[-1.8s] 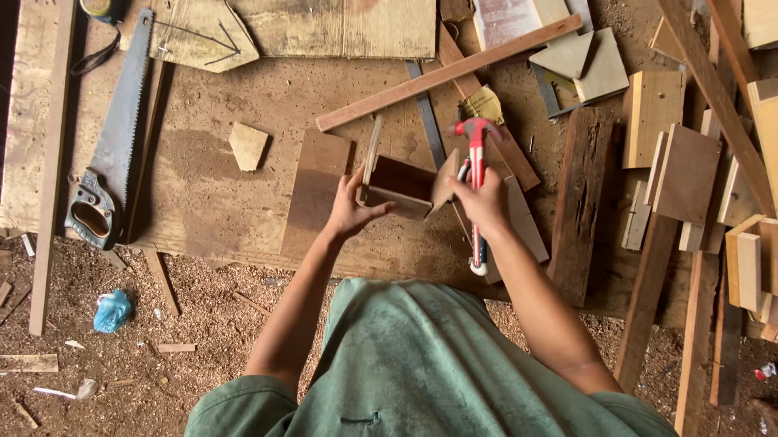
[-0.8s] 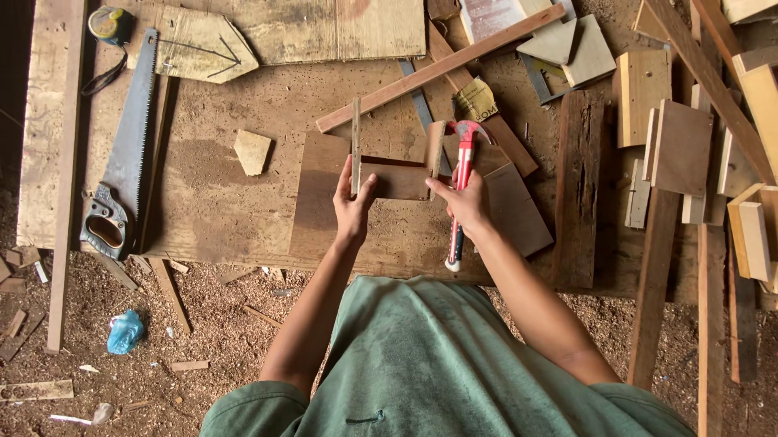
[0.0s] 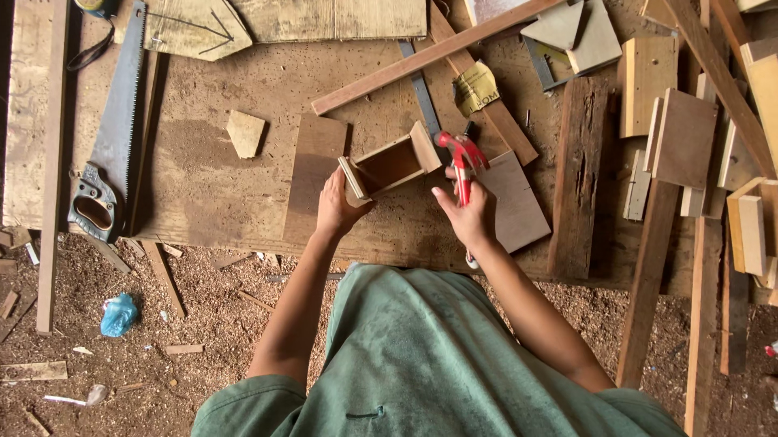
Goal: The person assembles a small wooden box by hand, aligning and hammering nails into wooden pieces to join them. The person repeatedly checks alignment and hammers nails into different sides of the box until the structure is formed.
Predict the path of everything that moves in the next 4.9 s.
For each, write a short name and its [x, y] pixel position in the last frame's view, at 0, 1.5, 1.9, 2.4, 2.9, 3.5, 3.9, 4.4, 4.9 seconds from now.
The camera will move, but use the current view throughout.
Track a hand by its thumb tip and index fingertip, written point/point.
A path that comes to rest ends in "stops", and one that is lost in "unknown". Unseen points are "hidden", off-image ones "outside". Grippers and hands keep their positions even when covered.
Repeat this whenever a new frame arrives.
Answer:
small wooden box: [389, 165] [367, 141] [364, 142] [385, 144] [384, 148] [388, 149] [395, 149] stops
red claw hammer: [464, 180] [458, 176] [454, 173] [434, 176] [426, 177] stops
left hand: [374, 203]/[343, 162] [357, 172]/[344, 164] [410, 165]/[403, 144] [369, 190]/[378, 180] [371, 200]/[367, 183] [369, 206]/[369, 189] [371, 201]/[371, 190] [371, 196]/[371, 187] [374, 146]/[369, 145]
right hand: [436, 192]/[449, 179] [450, 168]/[457, 179] [454, 171]/[447, 179] [428, 184]/[441, 157] [414, 200]/[418, 185] [372, 224]/[375, 210] [395, 199]/[401, 192] [400, 192]/[399, 185] [400, 149]/[409, 128]

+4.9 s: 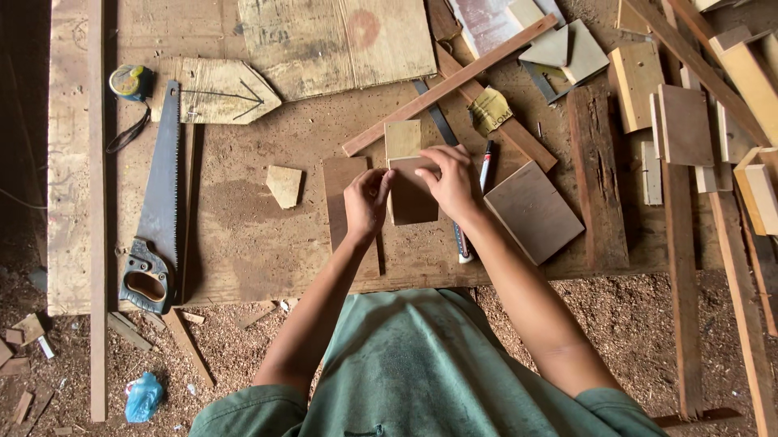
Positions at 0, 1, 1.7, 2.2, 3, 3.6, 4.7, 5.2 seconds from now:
small wooden box: [411, 176] [413, 175] [398, 188] [397, 191] [393, 196] [398, 201] [386, 201] [389, 187]
red claw hammer: [458, 212] [458, 212] [458, 212] [458, 212] [442, 188] [455, 188] [463, 200] [463, 200]
long reddish wooden strip: [451, 84] [451, 84] [451, 84] [451, 84] [451, 84] [451, 84] [451, 84] [446, 41]
left hand: [393, 172]/[388, 172] [410, 207]/[412, 198] [406, 220]/[408, 212] [390, 197]/[358, 166] [392, 213]/[350, 183] [394, 217]/[361, 177] [372, 190]/[365, 182] [373, 178]/[365, 168]
right hand: [416, 173]/[421, 153] [424, 223]/[445, 216] [431, 230]/[429, 226] [428, 225]/[428, 218] [439, 220]/[453, 211] [447, 219]/[458, 207] [411, 140]/[411, 149] [419, 75]/[419, 86]

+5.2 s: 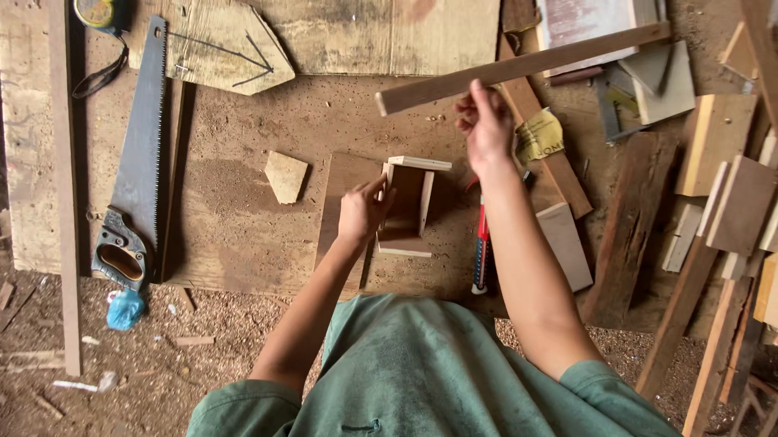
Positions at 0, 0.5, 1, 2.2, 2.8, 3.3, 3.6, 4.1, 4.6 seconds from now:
small wooden box: [408, 204] [409, 187] [404, 185] [416, 177] [422, 214] [418, 215] [416, 222] [413, 233] [418, 244]
long reddish wooden strip: [525, 67] [486, 174] [499, 141] [564, 269] stops
left hand: [393, 188]/[386, 173] [386, 187]/[389, 175] [410, 230]/[407, 206] [403, 217]/[397, 204] [387, 214]/[411, 218] [399, 228]/[390, 207] [399, 228]/[383, 225] [403, 231]/[372, 196] [451, 260]/[454, 242]
right hand: [477, 86]/[473, 97] [480, 190]/[472, 191] [491, 173]/[480, 174] [418, 211]/[419, 206] [439, 266]/[439, 256] [463, 248]/[482, 234] [460, 246]/[477, 227] [451, 251]/[462, 240] [460, 249]/[467, 245]

